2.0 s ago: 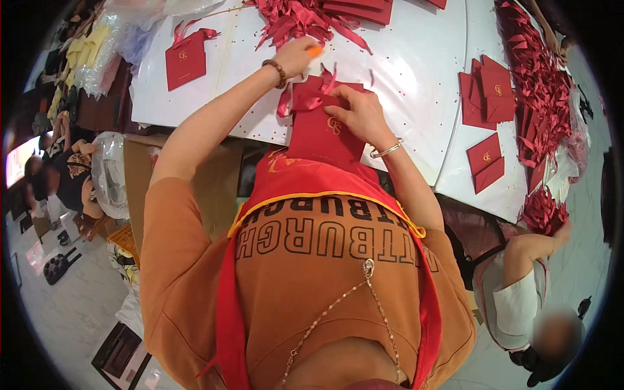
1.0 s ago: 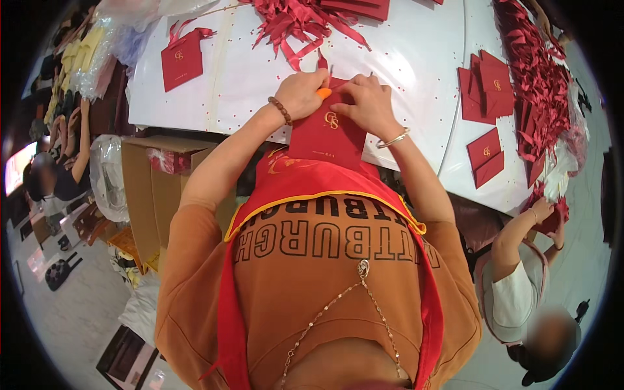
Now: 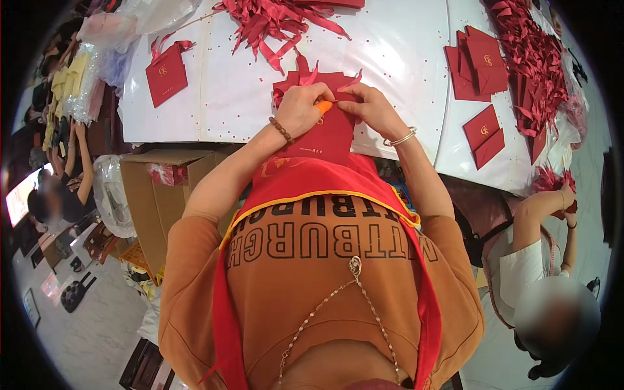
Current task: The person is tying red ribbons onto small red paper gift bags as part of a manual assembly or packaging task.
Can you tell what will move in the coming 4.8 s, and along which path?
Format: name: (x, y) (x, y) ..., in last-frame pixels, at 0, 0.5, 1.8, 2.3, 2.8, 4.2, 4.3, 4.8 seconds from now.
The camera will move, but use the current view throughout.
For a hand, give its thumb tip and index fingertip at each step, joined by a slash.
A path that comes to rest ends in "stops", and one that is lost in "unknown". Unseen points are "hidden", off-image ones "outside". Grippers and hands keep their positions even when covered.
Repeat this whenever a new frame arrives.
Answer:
red paper gift bag: (320, 131) (320, 132) (317, 135) (317, 134) (316, 132) (297, 129) (296, 126) (290, 123)
red satin ribbon: (281, 94) (281, 94) (288, 91) (288, 90) (282, 90) (296, 110) (301, 103) (310, 75)
left hand: (328, 104)/(329, 101) (328, 100)/(331, 92) (331, 102)/(331, 94) (331, 100)/(331, 89) (329, 100)/(329, 87) (318, 94)/(314, 97) (319, 79)/(317, 84) (310, 48)/(314, 53)
right hand: (341, 105)/(340, 95) (339, 105)/(338, 96) (342, 108)/(341, 92) (342, 108)/(342, 95) (342, 108)/(341, 95) (328, 106)/(324, 95) (329, 108)/(325, 97) (319, 113)/(320, 89)

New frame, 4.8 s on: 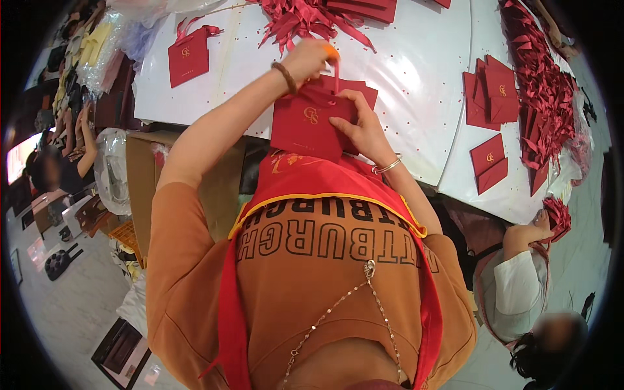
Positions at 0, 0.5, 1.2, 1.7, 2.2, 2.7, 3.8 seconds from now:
red paper gift bag: (307, 123) (316, 108) (190, 48) (197, 57) (186, 58) stops
red satin ribbon: (333, 80) (329, 81) (209, 25) (194, 29) (187, 28) stops
red paper gift bag: (363, 92) (363, 92) (363, 92) (363, 92) (363, 92) (363, 92) (332, 123)
red satin ribbon: hidden hidden hidden hidden (298, 57) (293, 59) (291, 68)
left hand: (337, 53)/(339, 59) (280, 65)/(284, 65) (167, 56)/(165, 54) (187, 58)/(175, 54) (226, 31)/(226, 28) (284, 86)/(289, 79) (311, 100)/(318, 94)
right hand: (336, 118)/(341, 94) (340, 109)/(353, 83) (329, 74)/(341, 60) (322, 98)/(329, 79) (317, 109)/(333, 81) (316, 110)/(331, 82) (331, 105)/(333, 93)

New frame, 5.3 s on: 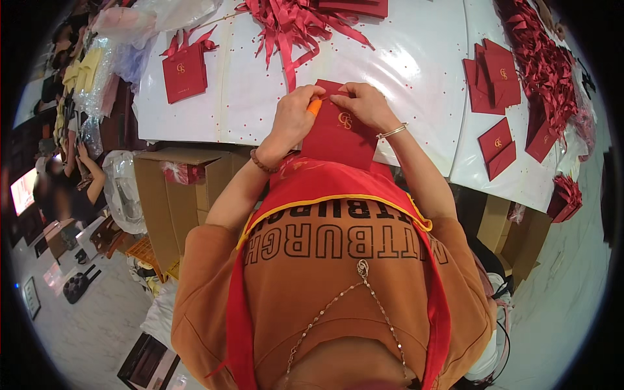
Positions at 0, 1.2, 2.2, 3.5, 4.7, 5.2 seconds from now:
red satin ribbon: (291, 76) (280, 83) (279, 86) (278, 90) (275, 91) (298, 115)
left hand: (317, 100)/(321, 90) (332, 104)/(334, 99) (337, 102)/(338, 98) (330, 103)/(332, 101) (327, 99)/(329, 97) (321, 89)/(309, 92)
right hand: (335, 99)/(339, 98) (349, 110)/(346, 94) (343, 110)/(341, 97) (344, 109)/(338, 98) (342, 108)/(334, 94) (339, 109)/(340, 96)

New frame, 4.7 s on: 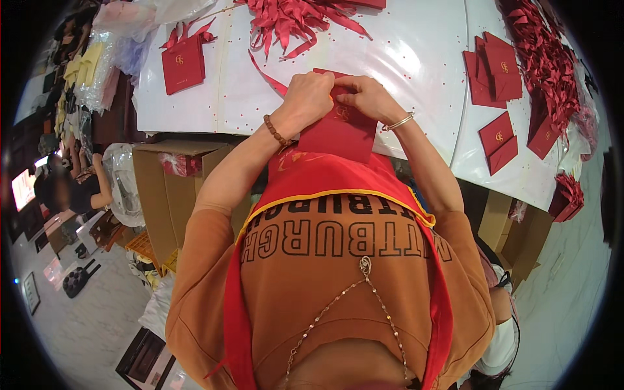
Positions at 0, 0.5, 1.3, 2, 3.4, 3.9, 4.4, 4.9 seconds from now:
red satin ribbon: (271, 81) (295, 105) (291, 86) (312, 92) (296, 96) (293, 96) stops
left hand: (324, 89)/(326, 87) (318, 80)/(307, 83) (262, 65)/(246, 74) (320, 70)/(326, 65) (346, 99)/(343, 98) (346, 97)/(348, 95) (345, 102)/(347, 94) (342, 102)/(345, 95)
right hand: (339, 98)/(331, 85) (335, 99)/(337, 86) (341, 96)/(344, 85) (335, 98)/(337, 85) (359, 104)/(358, 95) (357, 105)/(355, 94) stops

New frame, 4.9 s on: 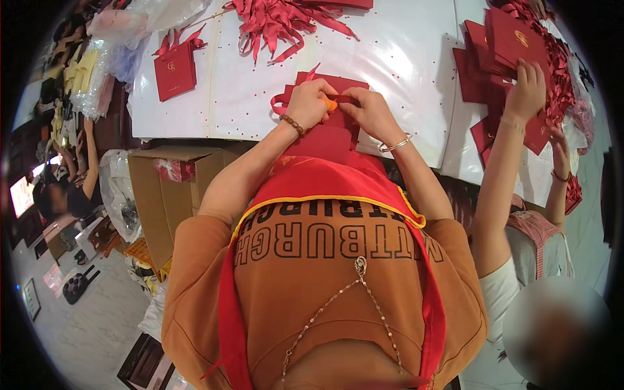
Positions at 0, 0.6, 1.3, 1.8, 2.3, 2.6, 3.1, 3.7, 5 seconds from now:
red paper gift bag: (324, 131) (312, 131) (313, 128) (311, 127) (310, 124) (307, 119) (331, 101) (332, 98) (327, 120)
red satin ribbon: (278, 100) (290, 122) (306, 116) (307, 115) (315, 102) (313, 95) (347, 50) (344, 55) (342, 63)
left hand: (331, 104)/(333, 97) (326, 90)/(324, 94) (333, 89)/(332, 92) (328, 88)/(326, 92) (318, 39)/(321, 40) (280, 10)/(288, 7) (311, 81)/(308, 68) (304, 90)/(297, 73) (219, 96)/(220, 108)
right hand: (343, 107)/(342, 100) (336, 107)/(333, 98) (339, 106)/(339, 98) (336, 108)/(336, 101) (338, 108)/(338, 101) (342, 106)/(341, 102) (349, 83)/(349, 72) (392, 70)/(393, 66) (328, 95)/(330, 82)

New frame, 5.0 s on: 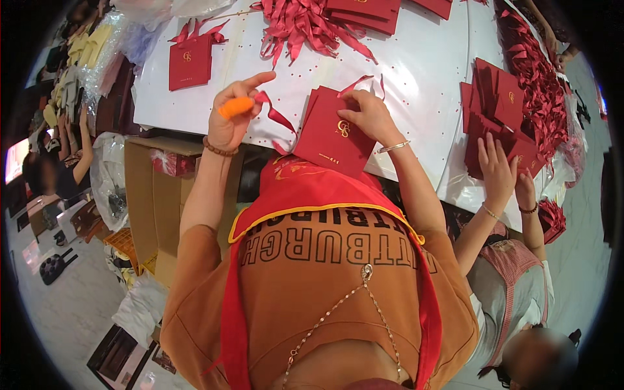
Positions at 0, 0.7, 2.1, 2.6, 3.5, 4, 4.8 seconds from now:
red satin ribbon: (359, 83) (357, 83) (354, 84) (355, 83) (381, 101) (382, 100) (375, 96)
red satin ribbon: (276, 116) (290, 142) (294, 139) (294, 138) (313, 114) (308, 113) (321, 107)
left hand: (244, 94)/(242, 106) (323, 103)/(326, 100) (326, 105)/(321, 107) (331, 99)/(326, 97) (335, 62)/(330, 63) (292, 121)/(294, 93) (326, 94)/(324, 94)
right hand: (342, 111)/(344, 99) (338, 109)/(339, 103) (338, 112)/(337, 99) (336, 115)/(339, 100) (332, 113)/(336, 103) (333, 109)/(333, 98) (329, 114)/(329, 101)

